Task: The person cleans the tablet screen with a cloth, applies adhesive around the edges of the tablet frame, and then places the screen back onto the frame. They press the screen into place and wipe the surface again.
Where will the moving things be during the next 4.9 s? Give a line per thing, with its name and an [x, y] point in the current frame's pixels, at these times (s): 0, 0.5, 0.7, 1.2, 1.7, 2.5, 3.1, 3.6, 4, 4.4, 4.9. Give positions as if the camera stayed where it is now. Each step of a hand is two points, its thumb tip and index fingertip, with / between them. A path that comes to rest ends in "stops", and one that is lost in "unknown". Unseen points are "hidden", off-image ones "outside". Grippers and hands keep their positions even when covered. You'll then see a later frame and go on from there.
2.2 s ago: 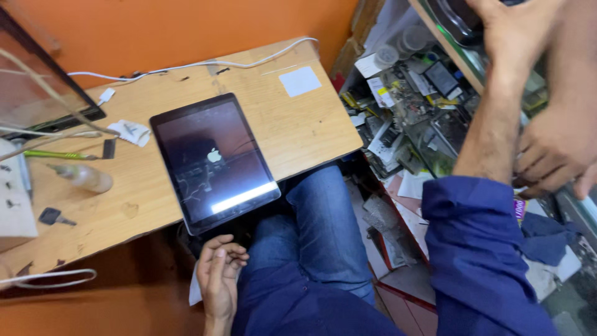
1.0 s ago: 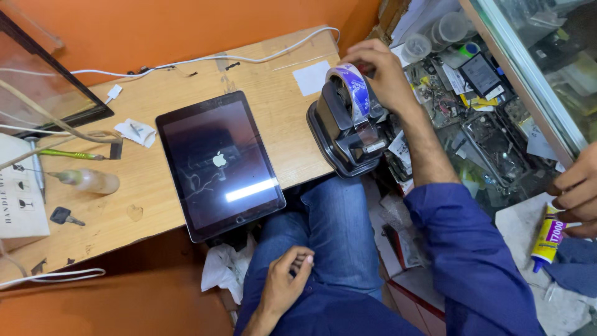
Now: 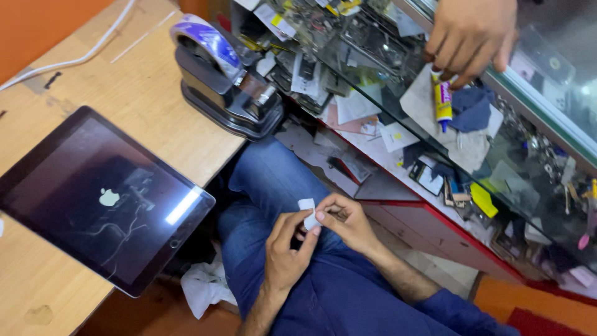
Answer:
small white cleaning wipe: [309, 214] [274, 238] [270, 246] [257, 254] [69, 323] [123, 244] [111, 233] [151, 210] [248, 207] [101, 285] [89, 295]
white paper sachet: [398, 135] [398, 135] [394, 141] [362, 178] [92, 245] [120, 229] [134, 221] [159, 203] [133, 235] [146, 233] [140, 229]
left hand: [313, 229]/[306, 212] [263, 244]/[260, 237] [261, 250]/[259, 244] [263, 248]/[259, 242] [162, 245]/[131, 233] [202, 247]/[101, 252] [202, 213]/[75, 210] [201, 211]/[83, 191] [215, 208]/[111, 213] [215, 198]/[125, 215] [209, 198]/[129, 204]
right hand: [320, 213]/[317, 212] [400, 148]/[403, 136] [405, 150]/[403, 123] [370, 181]/[377, 169] [182, 230]/[164, 222] [178, 181]/[160, 187] [185, 180]/[156, 185] [199, 176]/[175, 180] [288, 185]/[293, 178] [201, 227]/[201, 221] [194, 225]/[180, 213]

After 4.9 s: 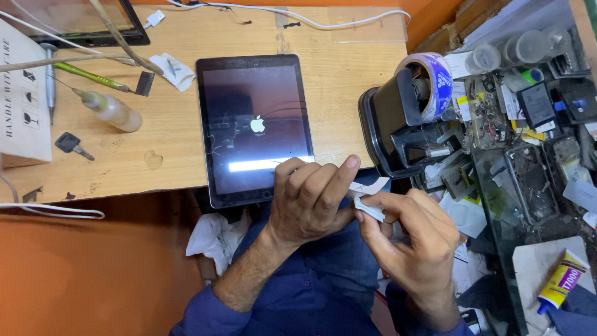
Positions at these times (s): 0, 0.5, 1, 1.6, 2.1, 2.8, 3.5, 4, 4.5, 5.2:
black tablet: [256, 129] [256, 129] [256, 129] [256, 129] [256, 129] [256, 129] [256, 129] [256, 129] [256, 129] [283, 157]
black tape dispenser with tape roll: [409, 119] [409, 119] [409, 119] [409, 119] [409, 119] [409, 119] [386, 80] [390, 78] [389, 92] [389, 92]
small white cleaning wipe: [369, 209] [364, 201] [349, 200] hidden hidden hidden hidden hidden hidden hidden
white paper sachet: [368, 188] [374, 187] [366, 188] [371, 241] [442, 248] hidden hidden hidden hidden hidden
strip of clear tape: hidden hidden hidden hidden hidden hidden [411, 91] [429, 111] [427, 161] [467, 172]
left hand: [375, 198]/[353, 164] [374, 206]/[357, 166] [375, 209]/[347, 159] [375, 264]/[349, 210] [338, 268]/[336, 233] [269, 237]/[266, 232] [403, 152]/[384, 110] [407, 131]/[393, 100] [395, 194]/[386, 160] [308, 224]/[313, 197]
right hand: [362, 210]/[372, 195] [367, 218]/[369, 195] [353, 237]/[353, 204] [371, 258]/[391, 234] [422, 255]/[424, 252] [415, 192]/[455, 186] [427, 87]/[421, 86] [446, 126]/[439, 125] [422, 176]/[425, 174] [339, 201]/[390, 175]

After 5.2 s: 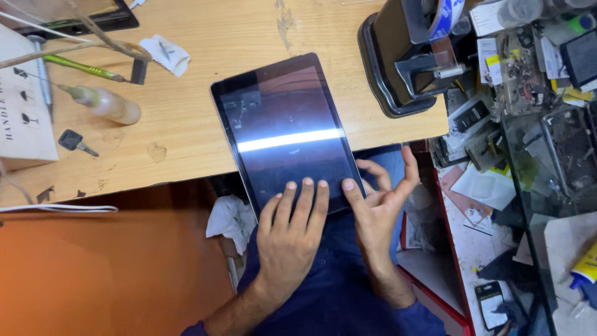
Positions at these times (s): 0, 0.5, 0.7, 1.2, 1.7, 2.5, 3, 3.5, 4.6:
black tablet: [287, 140] [331, 167] [357, 202] [355, 221] [357, 238] [370, 204] [344, 192] [293, 193] [273, 192]
strip of clear tape: [496, 147] [546, 158] [571, 164] [525, 128] [499, 160] [458, 213] [410, 170] [342, 167] [313, 147]
left hand: [318, 211]/[321, 183] [374, 201]/[370, 129] [349, 168]/[336, 109] [348, 221]/[320, 153] [376, 256]/[364, 197] [398, 196]/[379, 176] [389, 177]/[369, 156] [331, 165]/[315, 150] [311, 167]/[295, 150]
right hand: [350, 184]/[406, 153] [405, 201]/[515, 170] [427, 211]/[557, 170] [424, 219]/[517, 147] [429, 228]/[510, 148] [475, 216]/[500, 216] [434, 187]/[439, 166] [362, 173]/[366, 159] [323, 148]/[334, 135]

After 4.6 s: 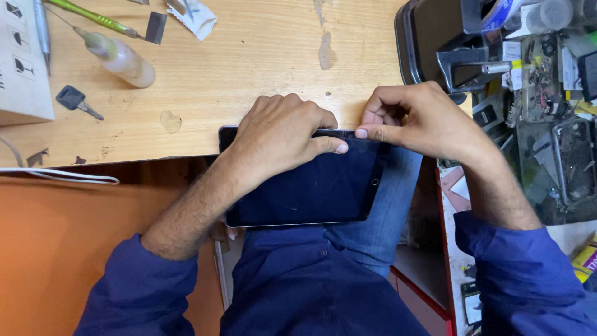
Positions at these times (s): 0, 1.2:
right hand: [359, 136]/[371, 123] [356, 137]/[364, 79]

